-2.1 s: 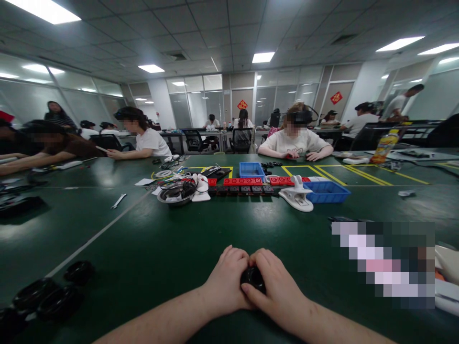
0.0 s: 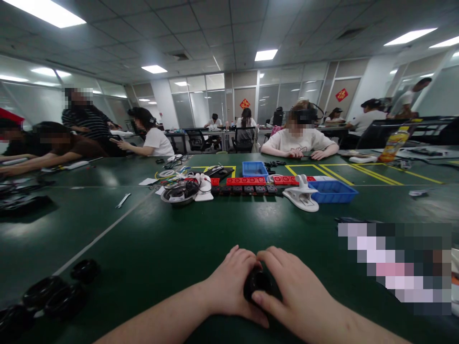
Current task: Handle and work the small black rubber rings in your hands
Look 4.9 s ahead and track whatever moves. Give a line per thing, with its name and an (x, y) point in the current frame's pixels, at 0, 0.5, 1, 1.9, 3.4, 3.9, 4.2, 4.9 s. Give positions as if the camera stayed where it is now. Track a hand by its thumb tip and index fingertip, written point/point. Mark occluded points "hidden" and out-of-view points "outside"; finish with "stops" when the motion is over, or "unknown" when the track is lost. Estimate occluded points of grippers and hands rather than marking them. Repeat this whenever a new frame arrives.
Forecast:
black cylindrical ring fitting: (253, 286) (249, 283) (250, 280) (251, 274) (252, 279) (249, 282) (246, 283) (252, 280)
left hand: (266, 327)/(265, 268) (260, 309)/(258, 276) (257, 315)/(264, 277) (258, 291)/(256, 266) (262, 302)/(258, 274) (258, 305)/(261, 279) (257, 309)/(262, 279) (265, 311)/(263, 265)
right hand: (265, 296)/(262, 272) (260, 299)/(248, 284) (262, 297)/(258, 325) (259, 282)/(248, 263) (257, 286)/(256, 275) (266, 295)/(252, 289) (268, 306)/(262, 326) (257, 288)/(250, 270)

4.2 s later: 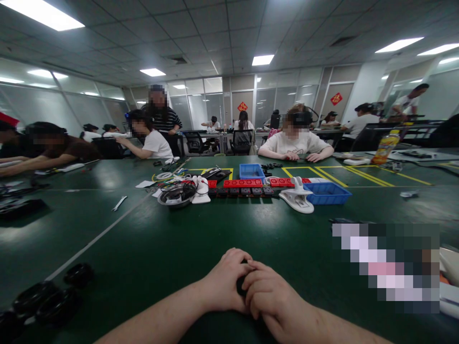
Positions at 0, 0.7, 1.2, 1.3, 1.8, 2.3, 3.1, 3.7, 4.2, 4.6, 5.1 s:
left hand: (252, 311)/(258, 281) (261, 313)/(259, 267) (257, 302)/(257, 276) (255, 302)/(257, 277) (254, 305)/(258, 281) (259, 308)/(262, 264) (257, 304)/(259, 275) (255, 314)/(254, 288) (263, 321)/(261, 272) (261, 316)/(259, 279) (258, 315)/(258, 282)
right hand: (263, 307)/(257, 328) (252, 290)/(245, 272) (251, 287)/(245, 277) (252, 288)/(245, 278) (263, 310)/(254, 327) (262, 291)/(246, 289) (254, 289)/(248, 276) (264, 316)/(261, 335) (245, 298)/(249, 276) (247, 295)/(251, 280) (250, 299)/(251, 285)

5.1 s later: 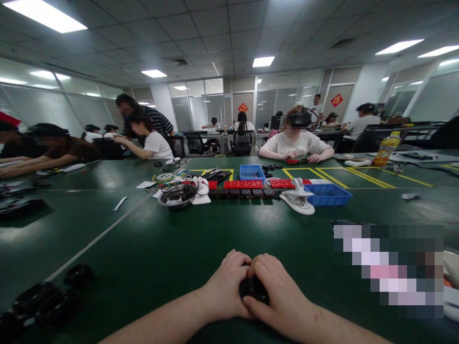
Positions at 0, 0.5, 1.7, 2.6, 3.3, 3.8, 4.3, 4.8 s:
black cylindrical ring fitting: (247, 289) (245, 290) (247, 288) (246, 265) (253, 286) outside (432, 326) (426, 333)
small black ring cap: (257, 290) (257, 296) (259, 288) (270, 251) (270, 256) (270, 256) (270, 256) (263, 259)
left hand: (258, 318)/(259, 284) (255, 316)/(257, 287) (260, 319)/(263, 280) (257, 286)/(247, 251) (241, 255)/(238, 236) (249, 261)/(241, 240) (250, 264)/(242, 241) (250, 265)/(244, 244)
right hand: (250, 301)/(252, 287) (261, 306)/(248, 299) (249, 301)/(248, 277) (269, 258)/(269, 252) (258, 302)/(241, 293) outside (375, 310)/(367, 283) (265, 266)/(259, 252)

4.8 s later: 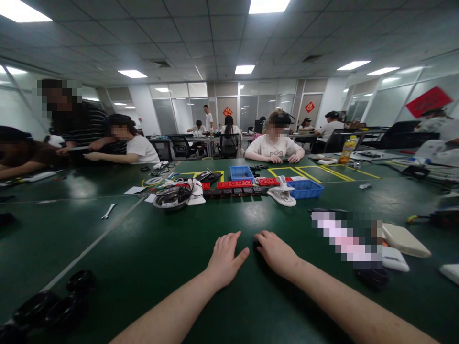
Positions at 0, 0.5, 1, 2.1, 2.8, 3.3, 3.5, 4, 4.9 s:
small black ring cap: (258, 243) hidden hidden (382, 271) (384, 276) stops
left hand: (249, 248)/(241, 233) (250, 249)/(242, 234) (251, 249)/(243, 233) (252, 250)/(243, 234) (220, 266)/(215, 237) unknown

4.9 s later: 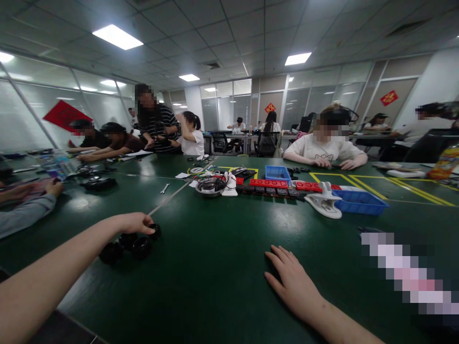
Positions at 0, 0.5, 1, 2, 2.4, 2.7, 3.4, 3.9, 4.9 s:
black rubber ring assembly: (111, 252) (146, 266) (186, 283) (277, 263) (270, 261) (277, 258) (280, 259) (271, 260) (278, 263)

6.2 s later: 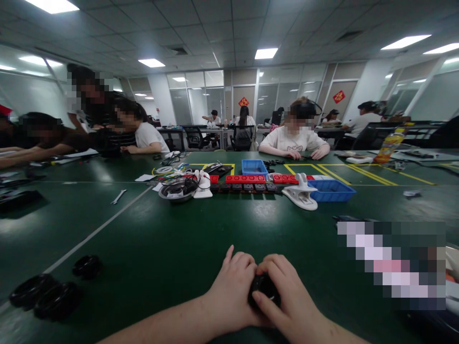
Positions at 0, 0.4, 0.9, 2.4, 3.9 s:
black rubber ring assembly: (264, 290) (264, 290) (260, 296) (263, 295) (263, 302)
left hand: (274, 327)/(263, 276) (274, 320)/(263, 280) (262, 324)/(267, 284) (270, 327)/(266, 286) (272, 337)/(268, 289)
right hand: (257, 290)/(258, 280) (257, 289)/(258, 282) (265, 299)/(249, 295) (257, 299)/(258, 289) (260, 306)/(254, 292)

